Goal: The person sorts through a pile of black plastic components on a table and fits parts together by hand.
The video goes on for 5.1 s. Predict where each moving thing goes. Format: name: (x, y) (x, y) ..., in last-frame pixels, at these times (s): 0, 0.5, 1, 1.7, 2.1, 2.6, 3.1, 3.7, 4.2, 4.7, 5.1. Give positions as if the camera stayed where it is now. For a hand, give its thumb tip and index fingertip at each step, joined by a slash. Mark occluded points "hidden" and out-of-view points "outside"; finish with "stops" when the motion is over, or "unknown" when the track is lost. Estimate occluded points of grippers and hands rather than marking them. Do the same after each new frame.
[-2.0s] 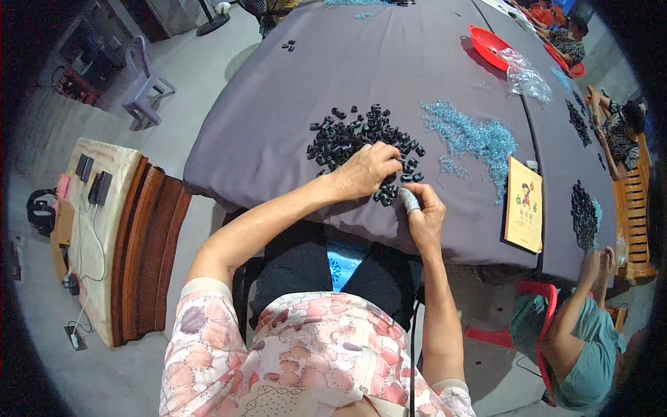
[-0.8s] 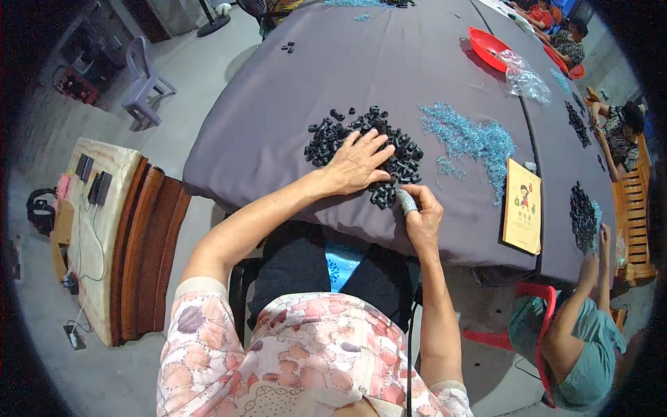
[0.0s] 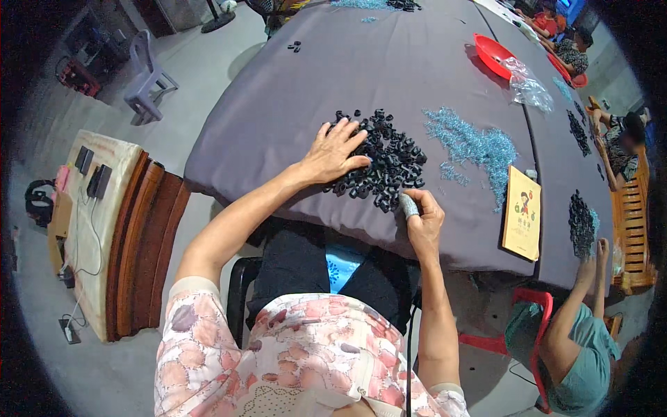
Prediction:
left hand: (364, 158)/(360, 128) (381, 110)/(368, 101) (393, 127)/(385, 124) (409, 158)/(408, 152) (358, 117)/(350, 104) (376, 181)/(381, 148) (355, 200)/(354, 162) (349, 191)/(347, 160) (347, 188)/(345, 159) (343, 183)/(341, 166) (344, 184)/(339, 166)

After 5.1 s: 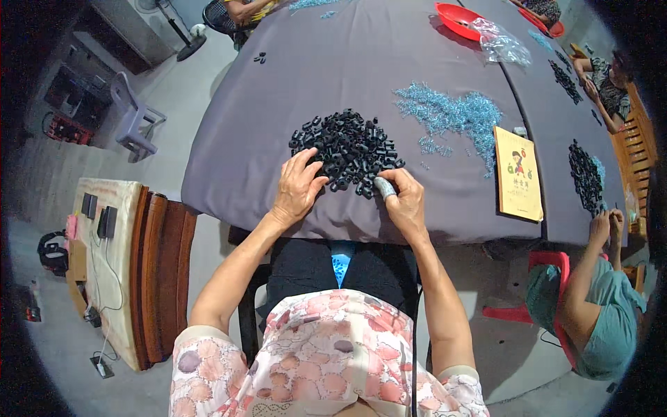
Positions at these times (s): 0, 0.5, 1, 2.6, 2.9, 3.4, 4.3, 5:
left hand: (326, 179)/(319, 163) (325, 178)/(317, 163) (323, 176)/(318, 162) (331, 185)/(329, 166) (323, 175)/(324, 152) (319, 172)/(318, 151) (318, 142)/(315, 125) (294, 156)/(294, 145)
right hand: (385, 183)/(384, 177) (386, 184)/(383, 178) (386, 183)/(384, 176) (387, 189)/(384, 181) (388, 190)/(385, 180) (387, 191)/(384, 181) (391, 192)/(385, 183) (437, 171)/(435, 160)

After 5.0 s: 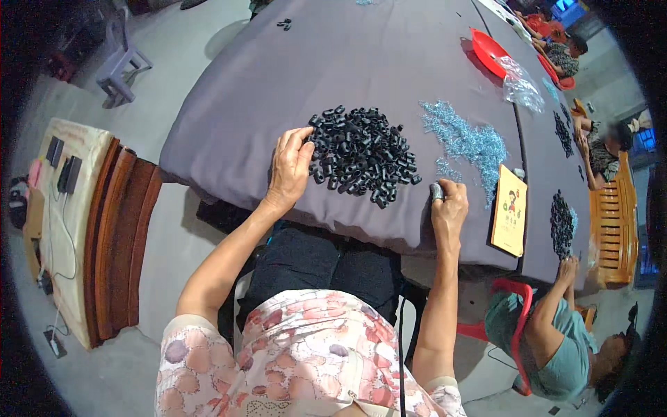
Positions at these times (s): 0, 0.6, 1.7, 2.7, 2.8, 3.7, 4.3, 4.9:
left hand: (308, 144)/(309, 131) (309, 149)/(310, 134) (374, 148)/(375, 121) (394, 152)/(404, 140) (392, 156)/(403, 145) (367, 154)/(372, 124) (417, 204)/(436, 196) (425, 346)/(441, 346)
right hand: (442, 192)/(443, 181) (434, 201)/(432, 189) (426, 200)/(427, 188) stops

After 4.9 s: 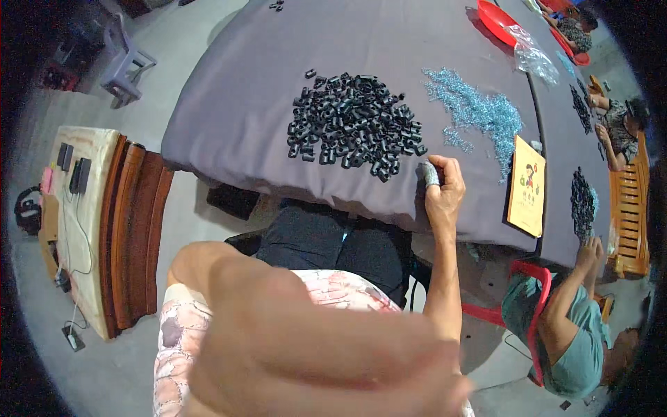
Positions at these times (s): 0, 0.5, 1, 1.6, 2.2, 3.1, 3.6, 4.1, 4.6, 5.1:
small black plastic component: hidden hidden hidden (361, 160) (359, 162) (391, 163) (384, 159) (385, 171) (383, 180) (387, 182)
left hand: (404, 342)/(420, 344) (354, 168)/(357, 158) (360, 169)/(362, 156) (357, 165)/(357, 157) (357, 167)/(360, 159) (386, 167)/(392, 158) (379, 160)/(382, 149) (382, 163)/(381, 161) (379, 172)/(381, 174) (381, 178)/(384, 181)
right hand: (437, 175)/(435, 161) (438, 175)/(435, 160) (437, 177)/(433, 161) (437, 178)/(433, 162) (437, 180)/(433, 162) (412, 182)/(411, 166) (408, 187)/(403, 170) (402, 190)/(395, 174) (385, 192)/(387, 184) (381, 195)/(390, 193)

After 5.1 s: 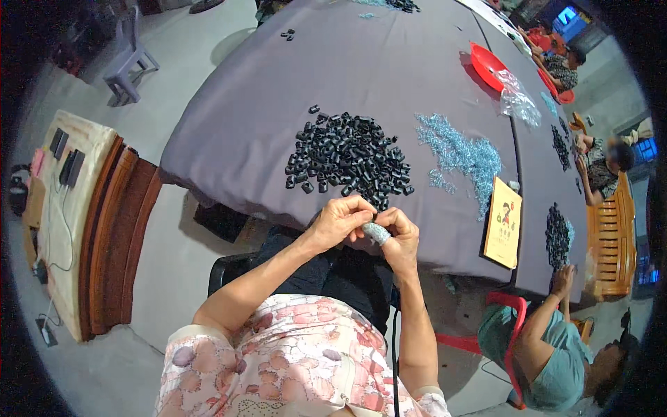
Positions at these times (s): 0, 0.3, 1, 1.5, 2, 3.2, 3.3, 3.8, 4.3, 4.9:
small black plastic component: (374, 217) (375, 220) (374, 213) (372, 214) (368, 212) (403, 211) stops
left hand: (370, 213)/(372, 215) (370, 216)/(376, 217) (370, 208)/(372, 208) (367, 208)/(372, 207) (362, 211)/(369, 204) (398, 208)/(404, 204) (398, 210)/(403, 207) stops
right hand: (367, 228)/(377, 227) (370, 229)/(380, 228) (393, 201)/(394, 197) (405, 142)/(404, 133) (409, 179)/(410, 172) (409, 221)/(409, 213) (408, 222)/(409, 214) (403, 227)/(403, 218) (405, 221)/(407, 215) (405, 221)/(405, 216)

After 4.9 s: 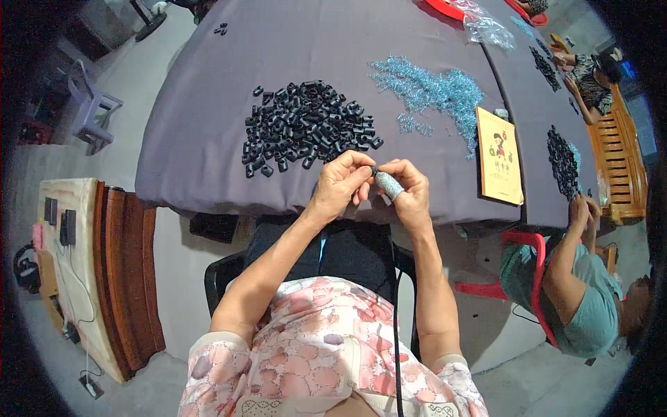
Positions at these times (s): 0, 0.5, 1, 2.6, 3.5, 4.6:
small black plastic component: (374, 170) (372, 171) (373, 176) (371, 187) (369, 178) (371, 173)
left hand: (368, 169)/(373, 165) (366, 167)/(371, 165) (369, 174)/(372, 173) (366, 182)/(369, 184) (363, 178)/(369, 174) (365, 170)/(370, 166)
right hand: (381, 177)/(380, 172) (380, 177)/(378, 170) (379, 183)/(379, 176) (369, 190)/(380, 190) (372, 184)/(380, 182) (384, 179)/(379, 175)

